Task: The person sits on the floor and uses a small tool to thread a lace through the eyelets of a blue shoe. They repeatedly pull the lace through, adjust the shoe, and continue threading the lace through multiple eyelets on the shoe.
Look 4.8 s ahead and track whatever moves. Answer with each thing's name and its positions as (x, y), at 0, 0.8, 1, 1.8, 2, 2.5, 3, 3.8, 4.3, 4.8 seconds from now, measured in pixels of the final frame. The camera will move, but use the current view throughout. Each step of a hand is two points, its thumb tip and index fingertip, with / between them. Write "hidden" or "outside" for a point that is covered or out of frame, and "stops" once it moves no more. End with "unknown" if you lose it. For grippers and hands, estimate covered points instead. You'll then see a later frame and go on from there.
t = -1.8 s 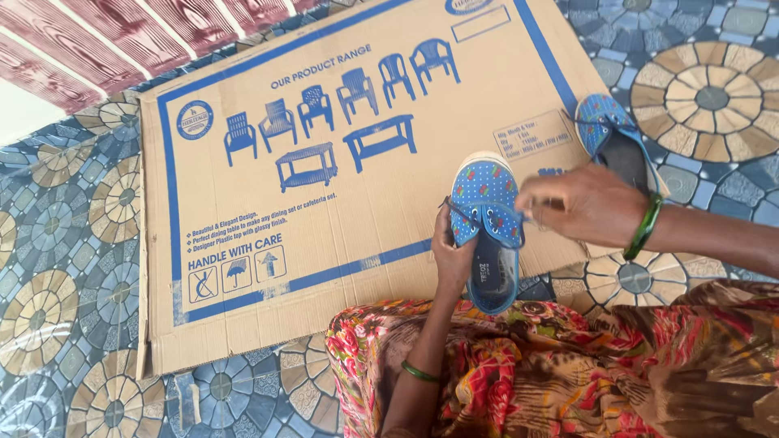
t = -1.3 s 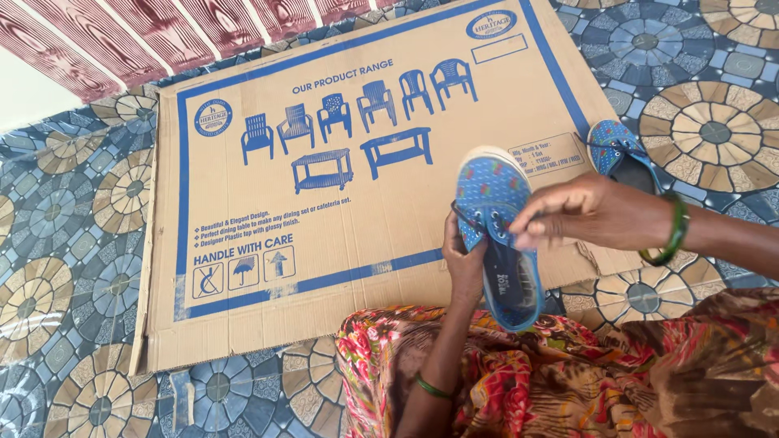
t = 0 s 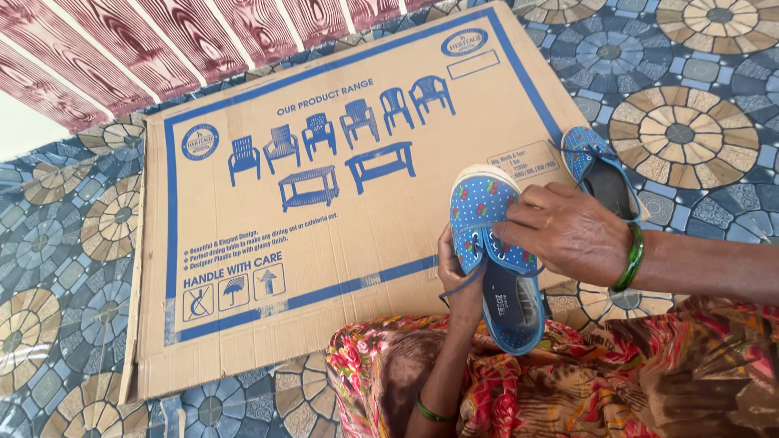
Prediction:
blue polka-dot canvas shoe: (498, 258) (499, 254) (493, 252) (492, 251) (491, 251) (492, 250) (487, 249) (507, 256) (514, 256) (515, 261)
dark blue shoelace: (480, 260) (478, 260) (477, 261) (491, 266) (489, 264) (493, 249) (464, 240) (476, 234) (484, 232) (481, 252)
left hand: (489, 247)/(458, 217) (488, 246)/(456, 219) (488, 246)/(449, 221) (494, 251)/(448, 223) (492, 248)/(447, 222) (490, 247)/(446, 221) (476, 245)/(442, 228) (488, 245)/(465, 228) (497, 248)/(468, 229) (497, 249)/(472, 229)
right hand: (532, 246)/(500, 229) (533, 244)/(485, 226) (527, 251)/(486, 232) (521, 251)/(484, 231) (521, 247)/(489, 230) (518, 244)/(519, 233) (508, 260)/(511, 236) (519, 221)/(500, 202) (524, 226)/(503, 212) (513, 228)/(498, 218)

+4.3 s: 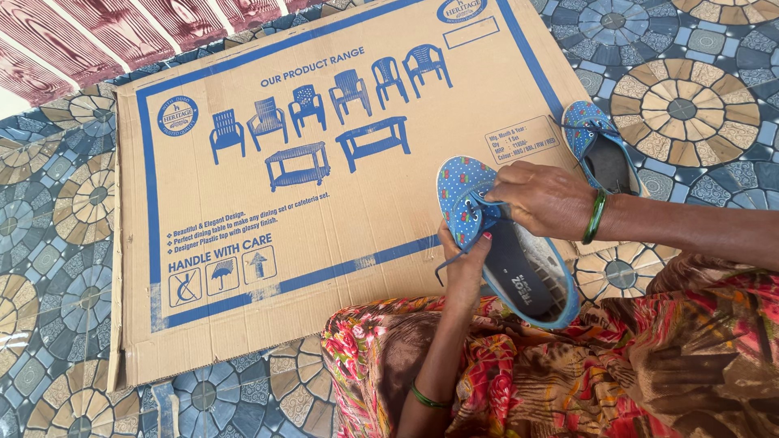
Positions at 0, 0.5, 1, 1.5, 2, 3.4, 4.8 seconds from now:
blue polka-dot canvas shoe: (504, 242) (505, 247) (507, 247) (521, 262) (513, 261) (511, 257) (466, 249)
dark blue shoelace: (475, 219) (472, 239) (475, 237) (493, 230) (486, 230) (514, 242) (491, 236)
left hand: (488, 235)/(457, 216) (487, 236)/(461, 216) (490, 240)/(457, 223) (496, 247)/(485, 231) (493, 249)/(472, 227) (512, 258)/(456, 217) (482, 262)/(465, 237)
right hand: (515, 212)/(494, 198) (504, 214)/(490, 204) (507, 214)/(484, 206) (517, 221)/(497, 213) (517, 233)/(515, 230) (485, 313)/(478, 317) (518, 205)/(516, 198)

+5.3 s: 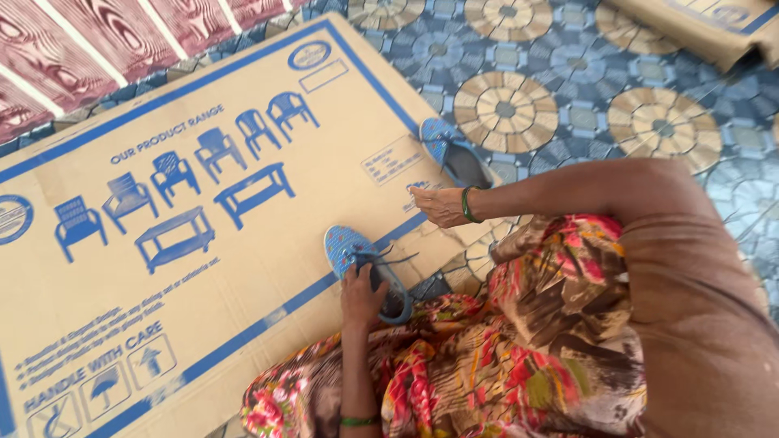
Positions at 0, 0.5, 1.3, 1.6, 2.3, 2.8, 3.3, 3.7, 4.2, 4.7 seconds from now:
blue polka-dot canvas shoe: (368, 274) (360, 271) (358, 290) (355, 300) (349, 313) (352, 310) (354, 308) (354, 308) (354, 327) (354, 325)
dark blue shoelace: (377, 257) (377, 257) (377, 257) (377, 257) (377, 257) (377, 257) (337, 296) (327, 294) (324, 309) (324, 309)
left hand: (386, 283)/(367, 264) (389, 277)/(373, 256) (369, 287)/(361, 265) (365, 298)/(358, 278) (362, 320)/(354, 295) (361, 314)/(353, 293) (334, 304)/(333, 295) (327, 298)/(336, 302) (321, 300)/(330, 307) (312, 301)/(321, 303)
right hand: (444, 211)/(439, 202) (421, 214)/(427, 209) (441, 224)/(446, 222) (448, 236)/(447, 236) (429, 252)/(426, 253) (413, 271)/(408, 272) (426, 273)/(419, 268) (429, 273)/(426, 269) (429, 274)/(425, 269) (400, 292)/(403, 288)

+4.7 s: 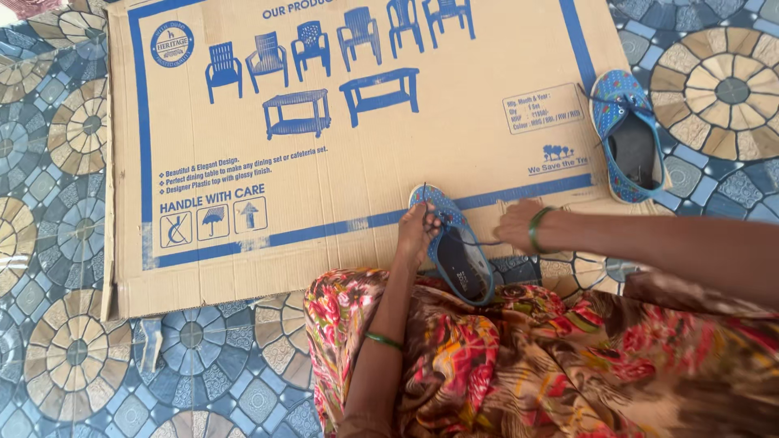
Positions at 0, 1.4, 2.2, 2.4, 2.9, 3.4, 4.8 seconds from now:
blue polka-dot canvas shoe: (453, 245) (497, 237) (508, 242) (508, 245) (502, 246) (505, 251) (515, 236)
dark blue shoelace: (453, 230) (464, 206) (488, 221) (494, 225) (500, 212) stops
left hand: (424, 203)/(432, 209) (475, 221)/(476, 219) (488, 221)/(496, 234) (491, 223)/(500, 234) (480, 214)/(489, 224) (477, 212)/(488, 221) (484, 213)/(497, 218)
right hand: (517, 238)/(522, 236) (478, 214)/(481, 221) (507, 241)/(533, 240) (507, 238)/(529, 241) (526, 211)/(534, 216) (544, 205)/(545, 207) (526, 223)/(541, 231)

